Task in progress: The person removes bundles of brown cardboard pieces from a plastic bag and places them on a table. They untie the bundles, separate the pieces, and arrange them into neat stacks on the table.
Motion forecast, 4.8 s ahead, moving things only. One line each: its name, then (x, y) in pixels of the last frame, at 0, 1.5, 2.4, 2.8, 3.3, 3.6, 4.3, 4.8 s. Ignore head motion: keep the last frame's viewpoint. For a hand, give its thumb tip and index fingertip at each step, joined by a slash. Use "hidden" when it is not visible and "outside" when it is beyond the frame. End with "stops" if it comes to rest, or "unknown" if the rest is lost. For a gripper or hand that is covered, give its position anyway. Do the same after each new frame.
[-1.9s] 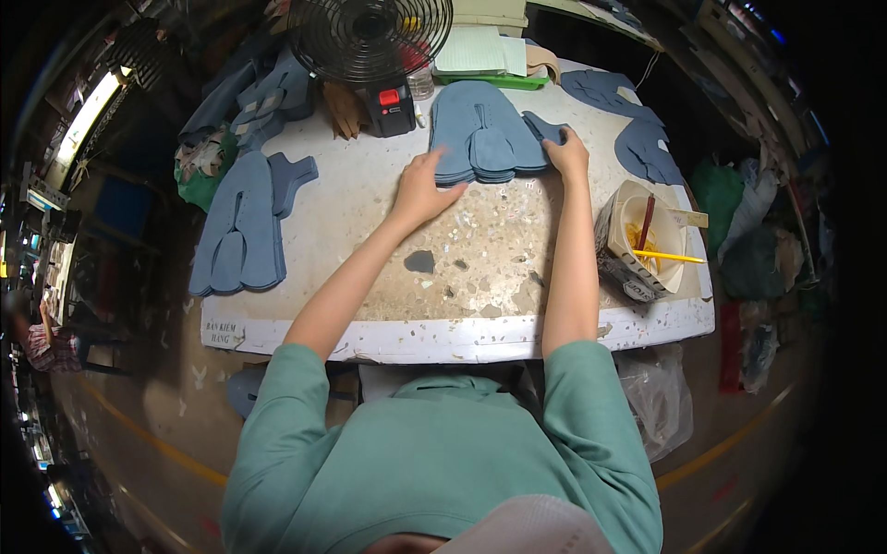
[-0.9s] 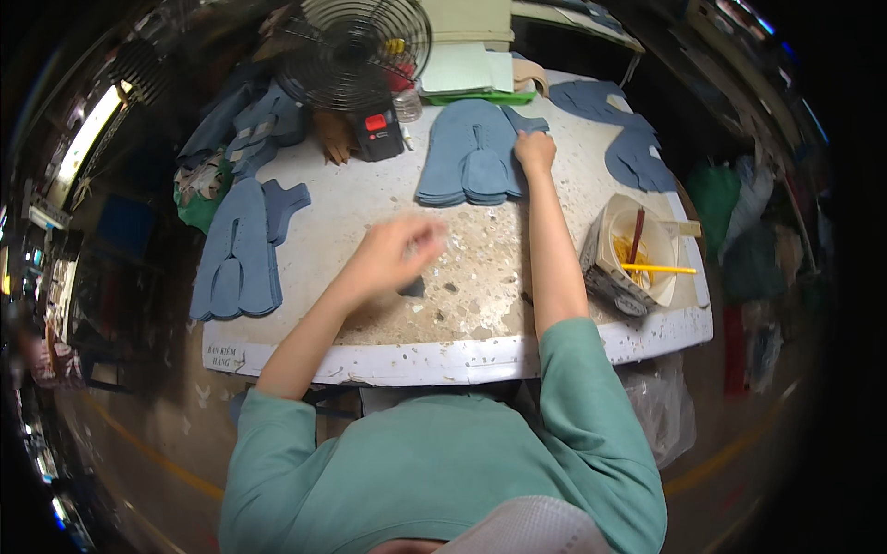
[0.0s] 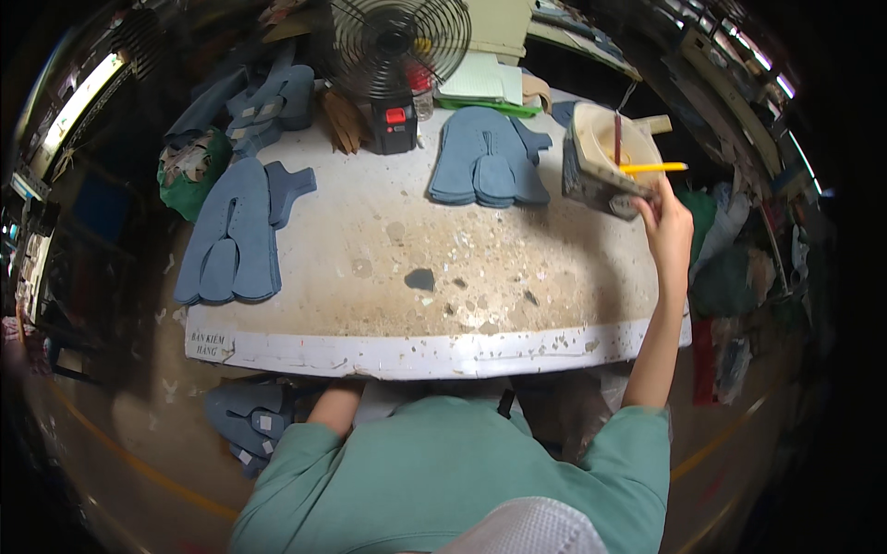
small box holding pencils: (610, 162) hidden (490, 64) stops
clear plastic bag: (582, 402) (582, 402) (628, 420) (617, 415) (614, 415) (594, 424) (614, 417) (601, 419)
tied bundle of brown pieces: hidden hidden hidden hidden hidden hidden (619, 413) (645, 434)
right hand: (634, 199)/(653, 189) (679, 202)/(684, 189) (593, 342)/(606, 332) (639, 390)/(645, 392) (594, 421)/(595, 418) (523, 439)/(521, 435) (588, 395)/(625, 384) (642, 442)/(651, 434)

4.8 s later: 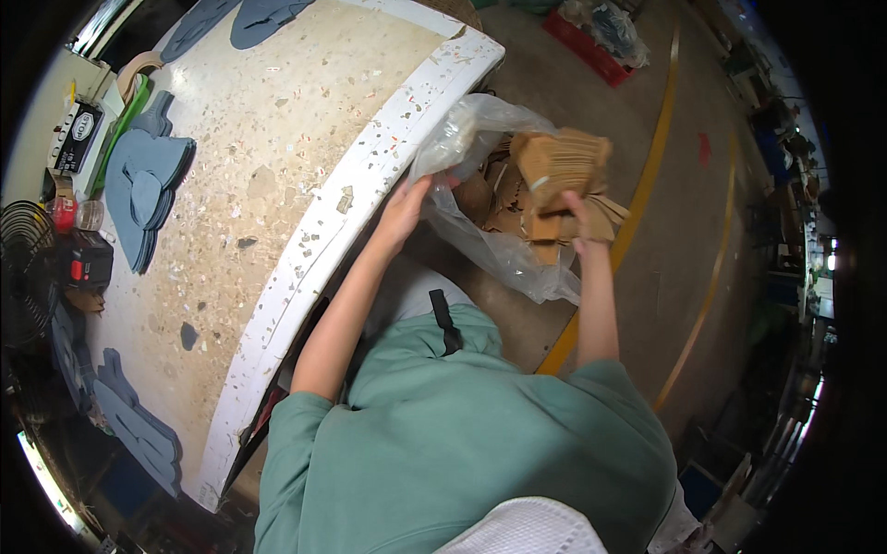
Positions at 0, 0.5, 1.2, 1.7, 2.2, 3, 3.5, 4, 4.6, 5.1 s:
clear plastic bag: (499, 208) (505, 198) (507, 211) (511, 198) (520, 205) (494, 226) (499, 239) (501, 246) (562, 212) (545, 233)
tied bundle of brown pieces: (565, 177) (614, 175) (378, 41) (392, 47) stops
tied bundle of brown pieces: hidden hidden hidden hidden (463, 177) (652, 194) (367, 43) (359, 61) stops
left hand: (426, 170)/(448, 170) (451, 156)/(454, 156) (406, 132)/(430, 130) (399, 126)/(413, 99) (409, 187)/(433, 174) (415, 172)/(448, 154) (397, 175)/(434, 133) (425, 180)/(459, 149) (495, 254)/(497, 227) (478, 228)/(484, 216)
right hand: (565, 195)/(574, 171) (683, 226)/(662, 170) (374, 73)/(376, 29) (478, 269)/(480, 265) (410, 176)/(458, 135) (717, 235)/(665, 191) (321, 45)/outside (500, 184)/(489, 182) (522, 204)/(527, 201) (523, 251)/(521, 241)

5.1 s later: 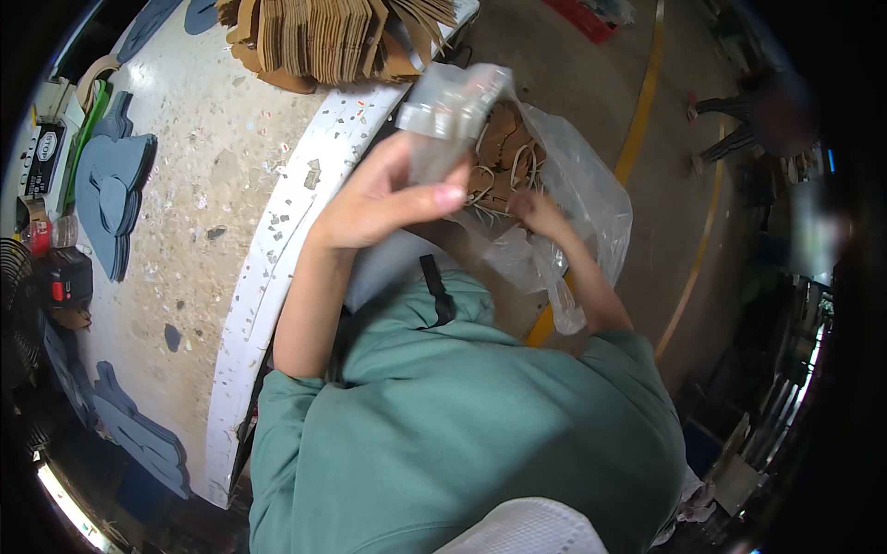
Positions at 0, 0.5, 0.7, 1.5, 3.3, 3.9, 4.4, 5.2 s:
clear plastic bag: (534, 194) (514, 181) (519, 163) (504, 173) (497, 156) (484, 164) stops
left hand: (456, 195)/(464, 179) (421, 115)/(431, 83) (455, 132)/(459, 87) (429, 197)/(440, 121) (422, 198)/(415, 193) outside outside (217, 360)/(207, 353)
right hand: (511, 212)/(508, 201) (453, 272)/(427, 226) (492, 171)/(480, 152) (425, 109)/(411, 83) (541, 143)/(555, 147) (583, 84)/(590, 71) (358, 306)/(332, 301) (338, 277)/(333, 249)

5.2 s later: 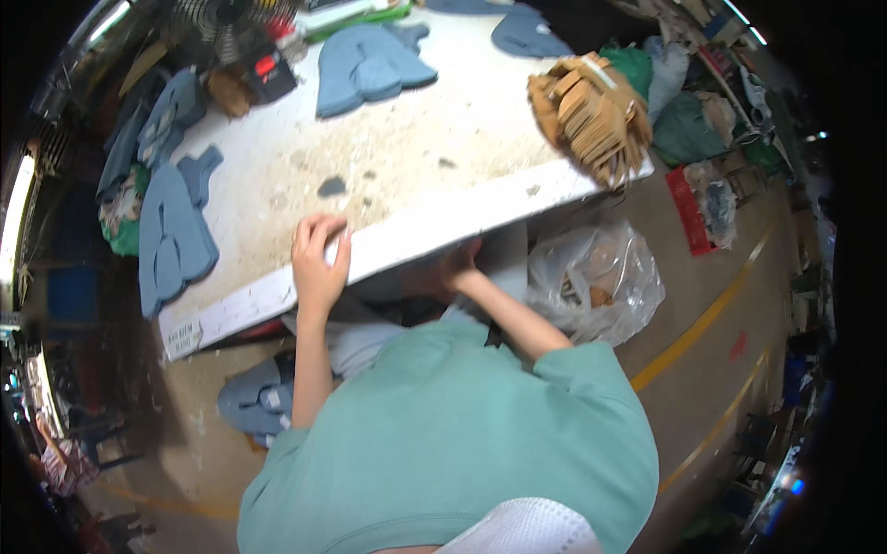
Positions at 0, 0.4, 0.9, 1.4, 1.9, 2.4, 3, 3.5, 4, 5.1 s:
tied bundle of brown pieces: (593, 138) (593, 138) (593, 138) (593, 138) (593, 138) (593, 138) (593, 138) (593, 138) (620, 139) (583, 105)
tied bundle of brown pieces: (593, 114) (592, 102) (578, 99) (404, 106) (305, 190) (305, 209) (279, 189) (262, 181) (257, 185) (271, 181)
left hand: (344, 237)/(341, 225) (434, 243)/(436, 233) (431, 228)/(435, 221) (357, 139)/(377, 115) (304, 200)/(292, 172) (322, 215)/(277, 186) (279, 210)/(261, 164) (240, 206)/(240, 181) (235, 210)/(235, 187) (264, 203)/(255, 173)
right hand: (437, 282)/(446, 261) (555, 88)/(594, 73) (586, 112)/(643, 77) (480, 153)/(441, 116) (385, 219)/(371, 210) (383, 210)/(381, 208) (355, 192)/(338, 176) (459, 112)/(453, 79) (575, 129)/(587, 107) (336, 170)/(307, 146)

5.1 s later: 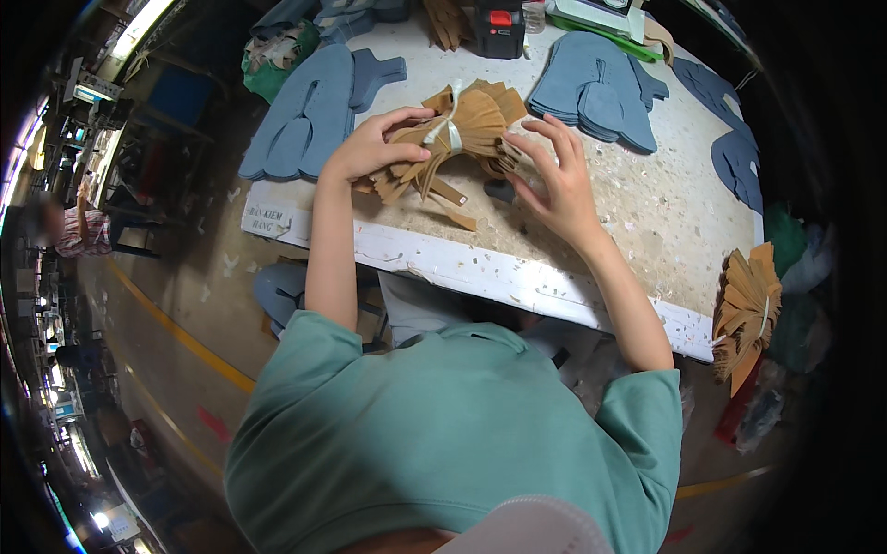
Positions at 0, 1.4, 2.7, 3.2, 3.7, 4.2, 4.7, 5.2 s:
tied bundle of brown pieces: (446, 138) (456, 156) (486, 193) (472, 167) (481, 188) (468, 176) (462, 180) (451, 137)
left hand: (428, 157)/(434, 117) (450, 184)/(454, 128) (476, 252)/(454, 162) (489, 224)/(443, 134) (475, 246)/(445, 135) (485, 227)/(421, 140) (448, 177)/(449, 150) (480, 184)/(416, 107)
right hand: (516, 176)/(507, 138) (487, 198)/(474, 169) (552, 275)/(564, 244) (512, 196)/(508, 232) (530, 273)/(546, 264) (497, 243)/(508, 263) (533, 184)/(529, 177) (473, 209)/(503, 177)

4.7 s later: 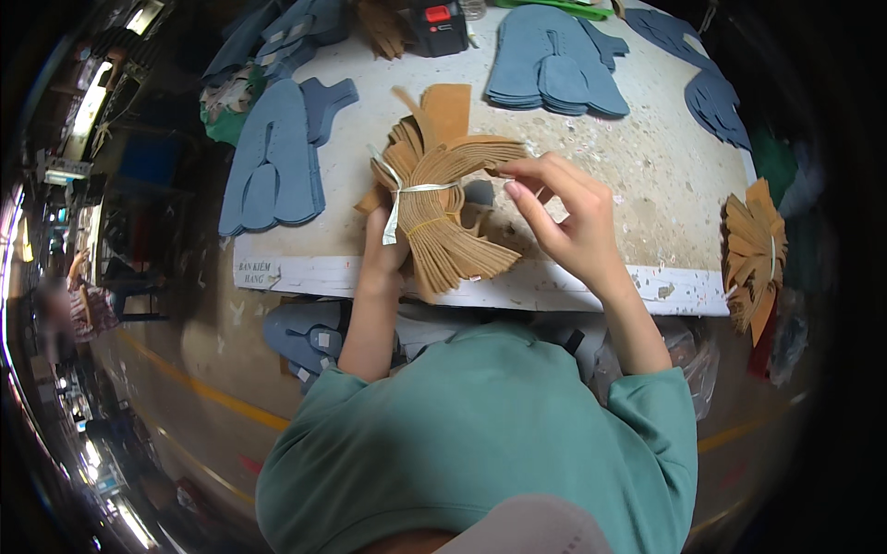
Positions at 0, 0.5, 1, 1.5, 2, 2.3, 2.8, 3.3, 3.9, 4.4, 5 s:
tied bundle of brown pieces: (437, 191) (414, 153) (441, 161) (410, 165) (409, 165) (413, 167) (424, 173) (433, 174) (433, 174) (421, 177) (407, 183)
small bunch of brown strips: hidden hidden hidden hidden (384, 226) (413, 241) (286, 240) (616, 170) (704, 189) stops
left hand: (420, 196)/(416, 165) (455, 194)/(370, 133) (466, 199)/(426, 129) (416, 232)/(385, 179) (388, 228)/(382, 187) (444, 228)/(429, 185) (297, 247)/(287, 214) (452, 211)/(429, 164) (394, 202)/(388, 189) (442, 232)/(418, 197) (399, 254)/(378, 226)
right hand: (505, 188)/(500, 181) (452, 225)/(475, 182) (492, 233)/(493, 195) (448, 215)/(429, 191) (442, 207)/(417, 173) (451, 196)/(420, 166) (482, 157)/(446, 126) (610, 192)/(615, 144) (651, 169)/(658, 137) (483, 205)/(475, 178) (444, 243)/(432, 219)

